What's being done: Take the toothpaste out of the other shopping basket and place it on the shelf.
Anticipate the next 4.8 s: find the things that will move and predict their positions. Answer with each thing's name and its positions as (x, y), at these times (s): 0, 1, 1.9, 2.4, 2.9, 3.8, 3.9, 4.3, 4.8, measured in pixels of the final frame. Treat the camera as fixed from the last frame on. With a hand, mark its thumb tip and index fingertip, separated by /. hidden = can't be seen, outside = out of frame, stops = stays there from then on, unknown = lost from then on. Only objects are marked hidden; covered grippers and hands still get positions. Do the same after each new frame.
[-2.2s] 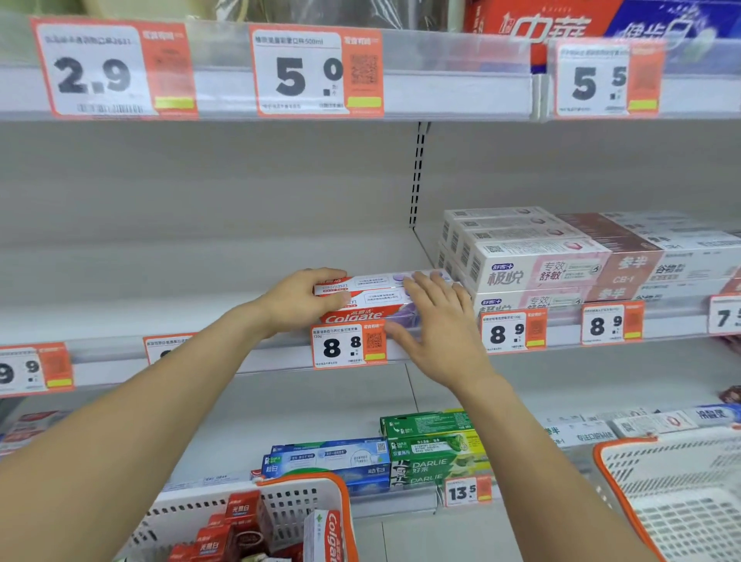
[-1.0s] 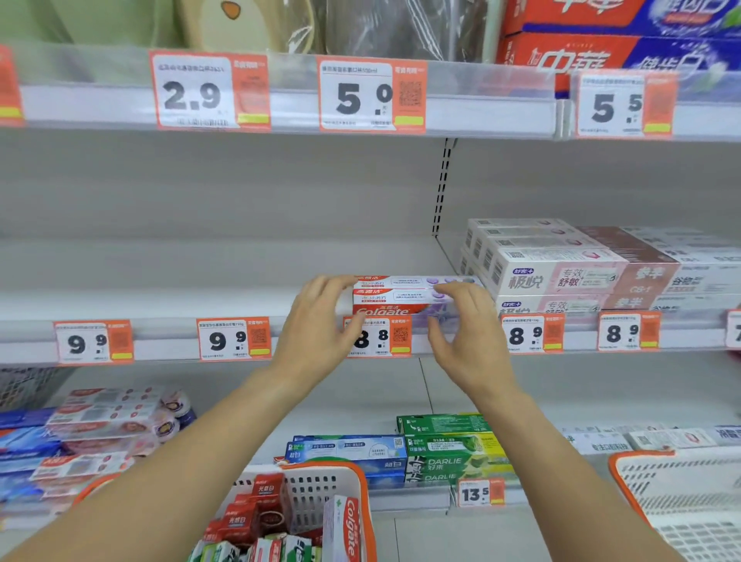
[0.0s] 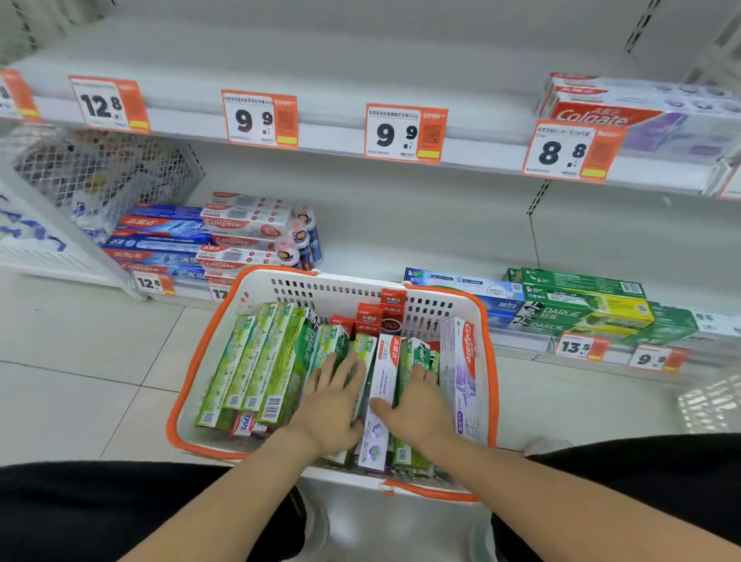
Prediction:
purple and red Colgate toothpaste box: (380, 402) (388, 373) (375, 396) (378, 376) (391, 264) (463, 191) (472, 188) (471, 196) (476, 186)
purple and red Colgate toothpaste box: (461, 377) (461, 377) (445, 409) (454, 374) (496, 258) (611, 42) (604, 65) (606, 78) hidden
left hand: (363, 415)/(361, 355) (376, 334)/(365, 334) (362, 363)/(347, 370) (372, 346)/(355, 338) (382, 224)/(358, 206) (433, 141)/(423, 130) (438, 139)/(428, 127) (443, 144)/(434, 134) (440, 140)/(430, 121)
right hand: (369, 397)/(406, 370) (418, 368)/(405, 349) (438, 374)/(439, 337) (437, 364)/(450, 344) (466, 213)/(447, 209) (585, 58)/(585, 14) (582, 74)/(575, 43) (575, 72)/(575, 68) (561, 40)/(558, 47)

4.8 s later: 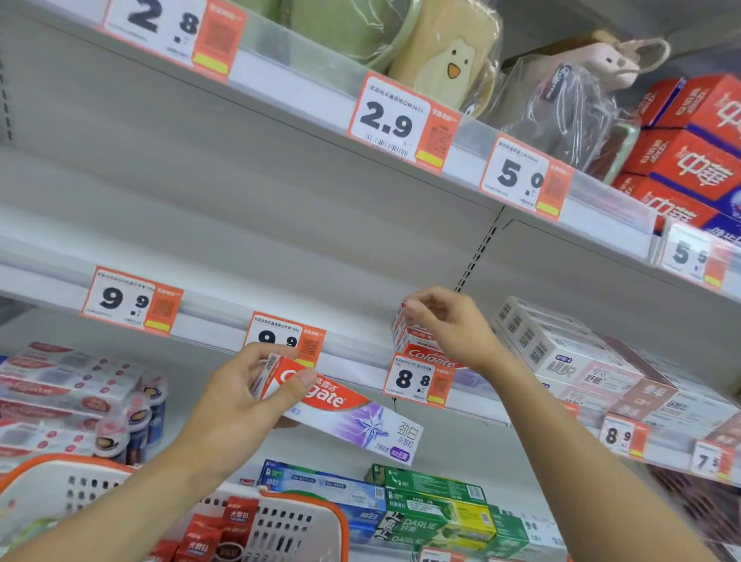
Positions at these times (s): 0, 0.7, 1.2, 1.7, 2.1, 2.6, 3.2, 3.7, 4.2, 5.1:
purple and red Colgate toothpaste box: (342, 409) (417, 295) (427, 302) (417, 306) (417, 307) (425, 308) (446, 309) stops
left hand: (312, 377)/(306, 354) (368, 348)/(358, 307) (436, 299)/(430, 287) (419, 302)/(421, 298) (416, 308)/(406, 303) (412, 303)/(412, 314) (311, 380)/(323, 387) outside outside outside
right hand: (408, 306)/(407, 307) (452, 326)/(453, 297) (472, 324)/(467, 297) (452, 316)/(451, 307) (445, 328)/(452, 315) (449, 327)/(455, 314) (359, 364)/(360, 363) outside outside (230, 551)/(231, 539)

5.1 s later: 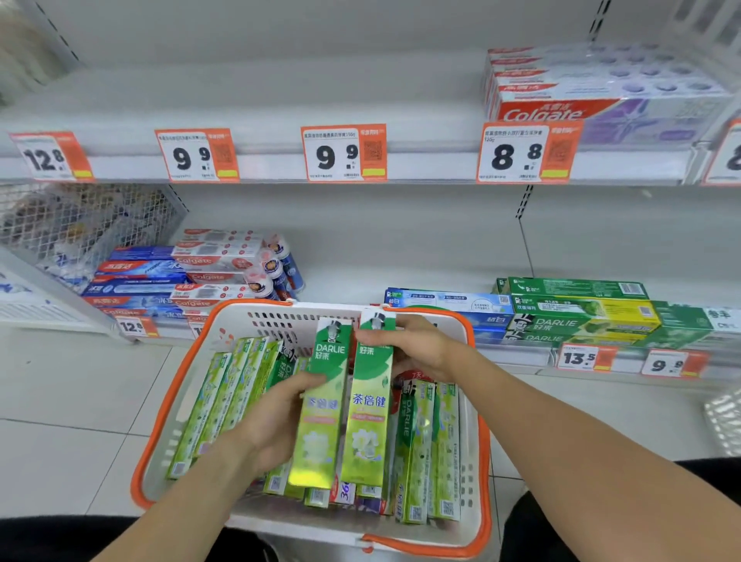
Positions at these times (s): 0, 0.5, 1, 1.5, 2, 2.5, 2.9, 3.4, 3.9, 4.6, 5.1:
green Darlie toothpaste box: (369, 397) (346, 377) (346, 397) (342, 391) (287, 285) (318, 19) (385, 113) (388, 116) (405, 113) stops
green Darlie toothpaste box: (321, 402) (311, 395) (313, 408) (287, 400) (232, 293) (220, 208) (226, 190) (250, 191) (291, 123) (332, 62) (349, 32)
left hand: (329, 382)/(345, 381) (341, 378)/(338, 364) (343, 387)/(338, 375) (317, 376)/(316, 366) (264, 261)/(270, 250) (228, 150)/(232, 175) (221, 133)/(226, 148) (242, 131)/(246, 149) (240, 80)/(265, 99) (246, 65)/(228, 45) (250, 16)/(243, 11)
right hand: (357, 343)/(361, 338) (332, 333)/(328, 341) (347, 389)/(347, 367) (319, 379)/(323, 376) (290, 300)/(302, 259) (343, 48)/outside (385, 126)/(369, 92) (408, 102)/(394, 77) (356, 133)/(354, 115) (399, 3)/(401, 51) outside

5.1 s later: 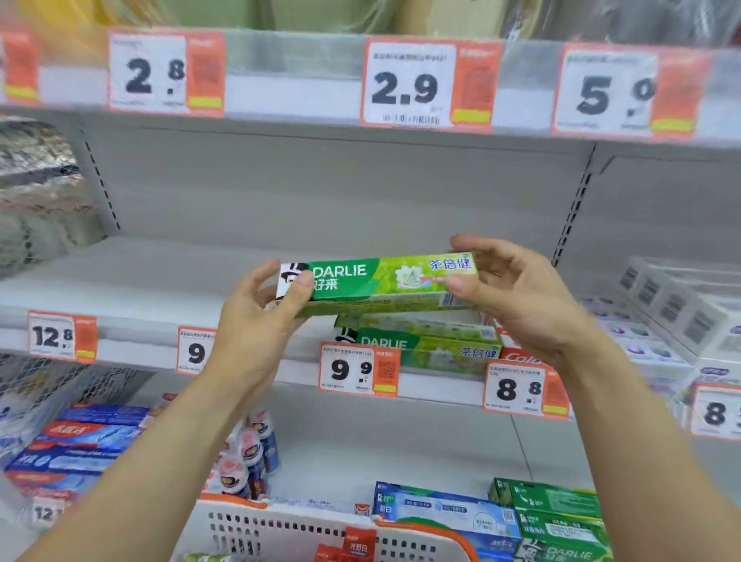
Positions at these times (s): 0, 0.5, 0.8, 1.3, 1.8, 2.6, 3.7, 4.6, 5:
green Darlie toothpaste box: (380, 284) (408, 294) (415, 306) stops
green Darlie toothpaste box: outside outside outside outside outside outside outside outside (363, 556)
left hand: (306, 278)/(295, 259) (359, 293)/(326, 256) (365, 314)/(355, 299) (368, 331)/(362, 317) (363, 356)/(367, 356) outside outside (353, 523)/(366, 558) (420, 560)/(407, 508)
right hand: (454, 284)/(451, 248) (448, 312)/(455, 280) (455, 315)/(454, 303) (454, 345)/(454, 313) (391, 393)/(401, 387) outside outside (458, 560)/(427, 501) (411, 454)/(425, 421)

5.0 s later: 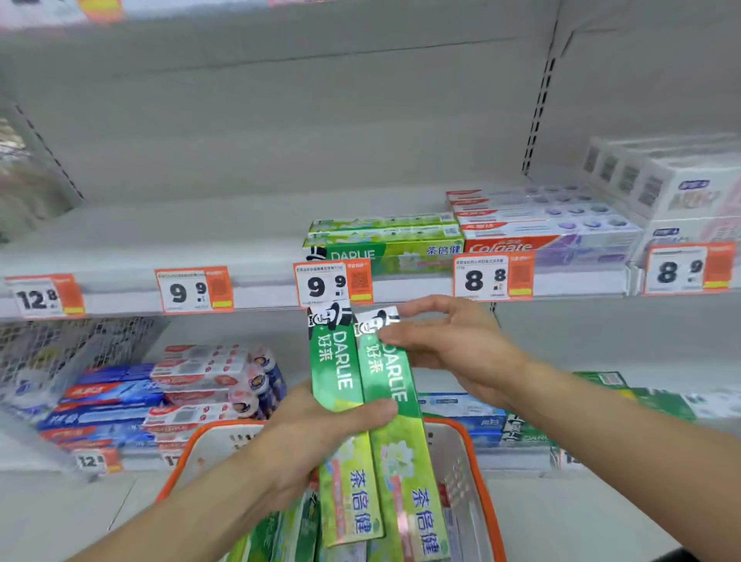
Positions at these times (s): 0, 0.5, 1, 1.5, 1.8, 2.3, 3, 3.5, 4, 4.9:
green Darlie toothpaste box: (401, 435) (359, 295) (350, 178) (377, 211) (356, 206) stops
green Darlie toothpaste box: (344, 423) (295, 329) (283, 314) (299, 313) (277, 291) (291, 162) (378, 196) (370, 196) (364, 196) (364, 196)
left hand: (394, 420)/(385, 389) (329, 288)/(327, 293) (293, 282)/(295, 286) (311, 281)/(308, 290) (286, 259)/(287, 271) (302, 215)/(235, 184) (349, 253)/(323, 204) (342, 244)/(322, 204) (304, 224)/(303, 213) outside/(282, 510)
right hand: (381, 342)/(395, 317) (385, 330)/(375, 269) (377, 192)/(353, 154) (398, 209)/(378, 205) (344, 204)/(341, 203) (348, 207)/(328, 154) (415, 200)/(399, 195) (380, 208)/(379, 201) (393, 208)/(379, 205) outside/(390, 545)

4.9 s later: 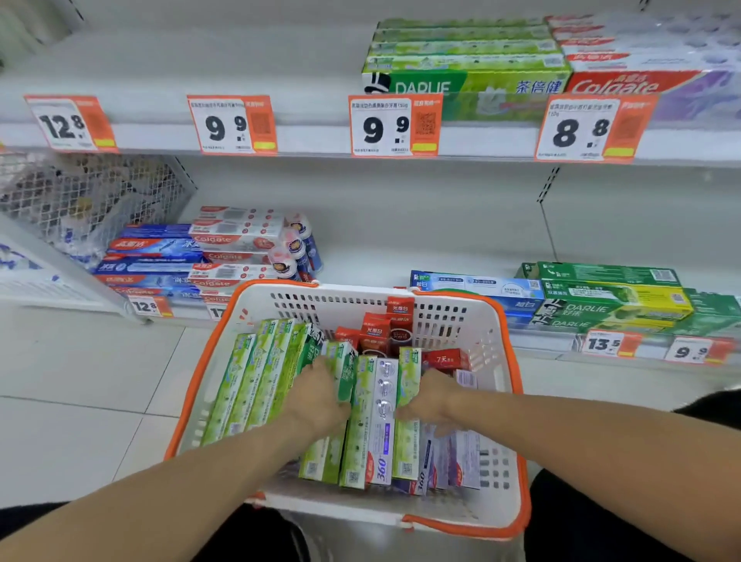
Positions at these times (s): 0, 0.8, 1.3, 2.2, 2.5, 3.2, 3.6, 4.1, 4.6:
green Darlie toothpaste box: (408, 411) (413, 414) (417, 414) (461, 241) (487, 0) (470, 3) (464, 16) (457, 13) outside
green Darlie toothpaste box: (328, 411) (350, 410) (361, 413) (393, 221) (366, 144) (340, 103) (340, 103) (352, 110) (351, 105)
left hand: (346, 400)/(321, 358) (375, 406)/(350, 407) (396, 406)/(376, 402) (441, 220)/(448, 211) (392, 115)/(394, 133) (363, 77)/(365, 97) (364, 78)/(365, 92) (375, 84)/(374, 98) (371, 79)/(371, 95)
right hand: (392, 415)/(415, 395) (427, 431)/(436, 395) (405, 424)/(428, 399) (475, 244)/(457, 196) (503, 34)/outside (474, 14)/outside (469, 19)/(458, 9) (449, 20)/(445, 10) outside

